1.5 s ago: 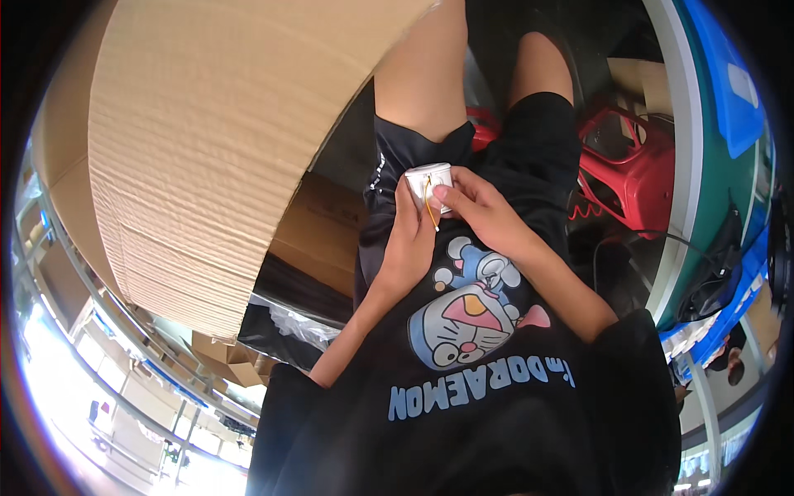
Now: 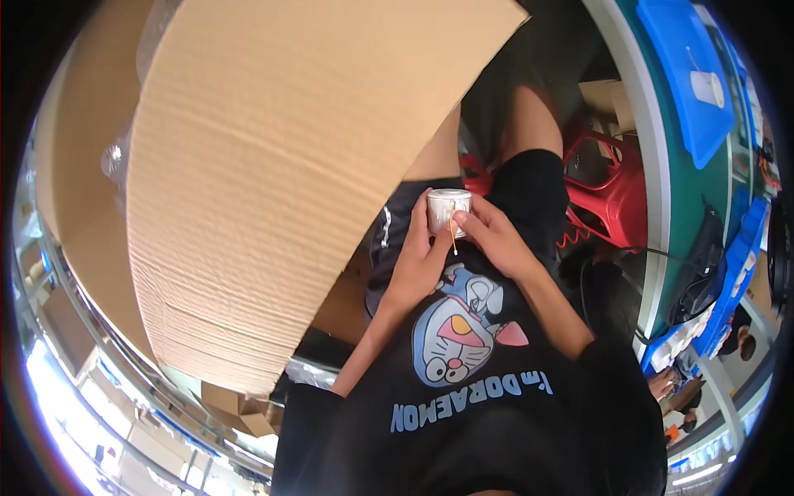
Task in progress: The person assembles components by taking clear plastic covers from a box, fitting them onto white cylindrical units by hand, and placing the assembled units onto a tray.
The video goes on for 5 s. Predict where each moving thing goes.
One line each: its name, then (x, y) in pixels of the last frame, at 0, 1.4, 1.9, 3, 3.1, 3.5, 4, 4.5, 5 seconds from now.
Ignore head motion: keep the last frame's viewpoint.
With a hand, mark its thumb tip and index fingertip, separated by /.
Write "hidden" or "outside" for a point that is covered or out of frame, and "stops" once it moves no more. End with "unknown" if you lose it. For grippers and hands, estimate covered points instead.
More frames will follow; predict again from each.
white cylindrical unit with wire: (449, 210) (689, 185) (687, 204) (660, 302) (661, 302) (657, 306) (656, 301) (645, 251) (685, 321)
clear plastic cover: (449, 215) (686, 186) (683, 206) (654, 308) (654, 308) (650, 313) (651, 306) (636, 260) (593, 313)
left hand: (451, 225)/(431, 189) (694, 177)/(690, 172) (691, 172)/(698, 206) (663, 245)/(672, 282) (664, 243)/(674, 279) (659, 236)/(669, 271) (662, 248)/(661, 270) (651, 218)/(661, 238) (612, 225)/(643, 274)
right hand: (456, 215)/(445, 209) (703, 215)/(695, 190) (707, 233)/(705, 203) (699, 323)/(681, 253) (699, 323)/(682, 253) (698, 332)/(680, 259) (693, 324)/(675, 253) (680, 244)/(656, 204) (680, 368)/(702, 286)

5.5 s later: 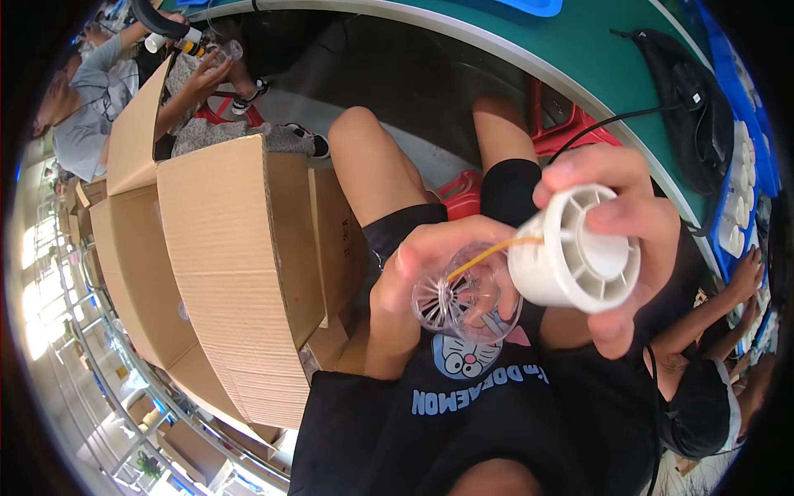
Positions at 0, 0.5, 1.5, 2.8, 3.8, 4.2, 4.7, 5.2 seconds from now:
white cylindrical unit with wire: (573, 250) (635, 198) (605, 88) stops
clear plastic cover: (468, 295) (469, 251) (309, 91) (278, 100) (299, 103) (270, 87) (251, 69) (240, 66)
left hand: (373, 246)/(523, 242) (477, 315)/(493, 185) (326, 92)/(295, 75) (290, 84)/(267, 99) (310, 90)/(285, 102) (284, 76)/(257, 87) (265, 54)/(238, 68) (251, 50)/(229, 63)
right hand: (580, 356)/(599, 208) (684, 256)/(654, 131) (624, 71)/(610, 63) (616, 64)/(604, 61) unknown

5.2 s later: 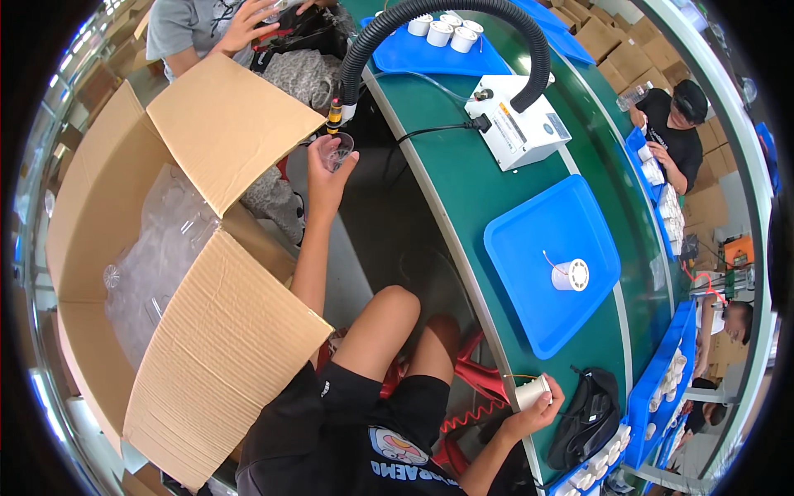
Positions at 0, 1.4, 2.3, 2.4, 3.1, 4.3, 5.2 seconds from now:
white cylindrical unit with wire: (532, 393) (533, 392) (534, 388) (536, 391) outside outside outside
clear plastic cover: (336, 151) (338, 154) (342, 179) (357, 188) (423, 446) (393, 454) (394, 435)
left hand: (357, 154)/(332, 135) (360, 158)/(333, 137) (373, 187)/(346, 158) (381, 198)/(355, 165) (424, 472)/(450, 418) (392, 477)/(417, 430) (396, 463)/(406, 401)
right hand: (552, 392)/(549, 381) (554, 391)/(549, 380) (557, 391)/(551, 377) (558, 392)/(552, 377) outside outside/(396, 490) outside/(399, 482)

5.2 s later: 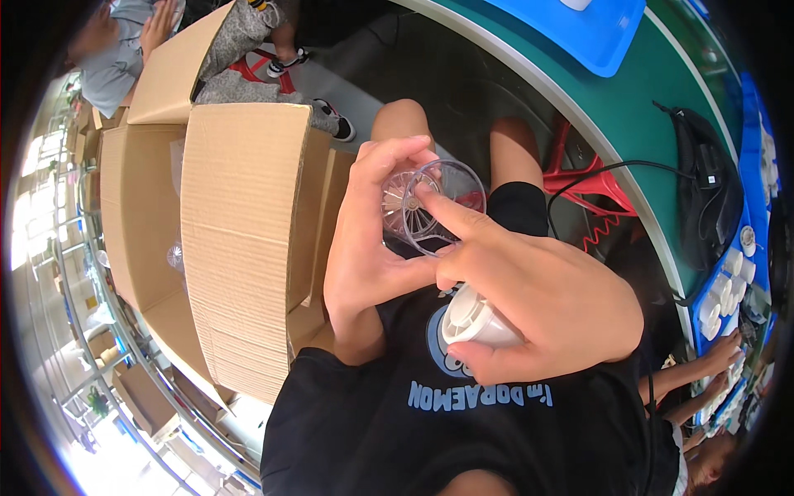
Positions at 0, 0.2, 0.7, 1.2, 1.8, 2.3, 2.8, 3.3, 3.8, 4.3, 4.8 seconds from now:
white cylindrical unit with wire: (478, 319) (475, 315) (531, 297) (526, 206) (469, 151) (492, 143) (493, 149) (492, 157) (502, 160) (492, 166) (488, 167)
clear plastic cover: (432, 206) (434, 220) (397, 179) (429, 222) (277, 424) (240, 463) (230, 450) (255, 451) hidden hidden hidden
left hand: (466, 263)/(413, 137) (471, 276)/(421, 149) (447, 218)/(392, 133) (440, 222)/(443, 212) (269, 441)/(272, 425) (231, 478)/(213, 443) (222, 457)/(202, 436) (250, 455)/(256, 456) (218, 414)/(218, 418) (229, 231)/(231, 247) (189, 234)/(184, 230)
right hand: (470, 345)/(455, 276) (471, 344)/(452, 273) (533, 327)/(517, 251) (543, 169)/(510, 170) (467, 126)/(453, 141) (489, 124)/(479, 131) (491, 129)/(483, 134) (487, 135)/(484, 139) (492, 139)/(492, 142) (490, 141)/(483, 148) (488, 145)/(481, 153)

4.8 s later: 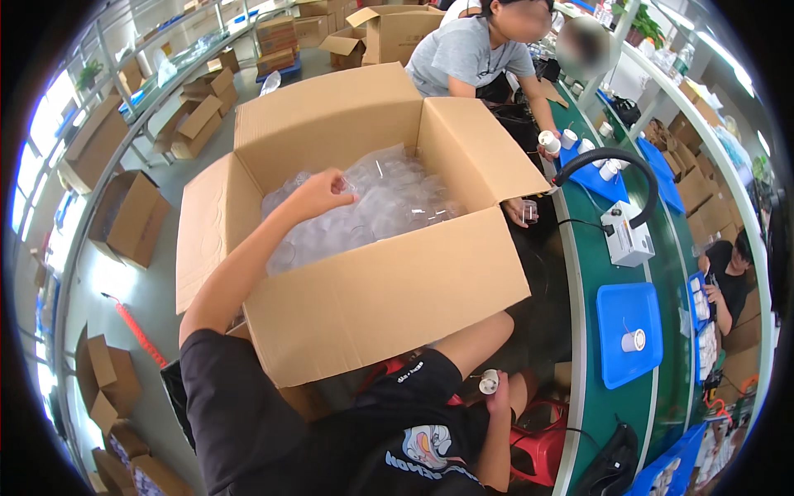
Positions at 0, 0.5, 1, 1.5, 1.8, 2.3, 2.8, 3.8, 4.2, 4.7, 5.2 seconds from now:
white cylindrical unit with wire: (489, 382) (484, 379) (490, 381) (496, 409) (506, 407) (528, 410) (533, 399) (518, 396) (493, 397) (510, 406) (506, 372)
clear plastic cover: (344, 188) (417, 280) (532, 337) (541, 363) (528, 359) (533, 366) (522, 375) (511, 389) (489, 396) (506, 403) (502, 370)
left hand: (355, 200)/(343, 187) (386, 250)/(451, 243) (528, 333)/(541, 301) (534, 385)/(549, 338) (536, 354)/(537, 333) (530, 347)/(535, 346) (521, 358)/(521, 363) (505, 387)/(512, 372) (476, 386)/(475, 387) (501, 391)/(498, 389) (505, 364)/(503, 360)
right hand: (503, 371)/(494, 371) (498, 367)/(491, 366) (508, 378)/(497, 372) (516, 406)/(502, 393) (529, 406)/(510, 391) (532, 419)/(546, 397) (529, 411)/(553, 394) (515, 408)/(537, 392) (497, 402)/(512, 389) (512, 407)/(523, 398) (512, 371)/(515, 362)

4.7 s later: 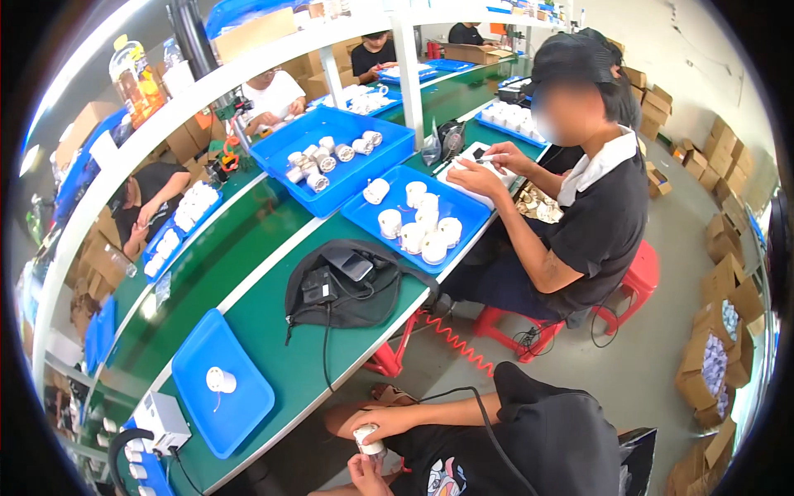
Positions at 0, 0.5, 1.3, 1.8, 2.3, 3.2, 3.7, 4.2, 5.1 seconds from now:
white cylindrical unit with wire: (368, 438) (348, 468) (351, 493) (357, 480) (362, 482) (359, 476) (366, 471) (357, 459) (349, 483)
clear plastic cover: (370, 444) (351, 473) outside (360, 485) (365, 487) (362, 480) (370, 473) (361, 462) (353, 486)
left hand: (365, 457)/(366, 454) (345, 481)/(343, 475) (369, 491)/(339, 495) (380, 475)/(343, 481) (385, 475)/(349, 482) (370, 472)/(349, 473) (359, 480)/(354, 473) (385, 456)/(339, 465) outside/(346, 471)
right hand: (368, 446)/(353, 435) (344, 471)/(335, 463) (349, 489)/(330, 487) (360, 473)/(337, 472) (363, 474)/(343, 477) (353, 477)/(339, 474) (344, 458)/(352, 469) (333, 435)/(340, 461) (334, 454)/(334, 466)

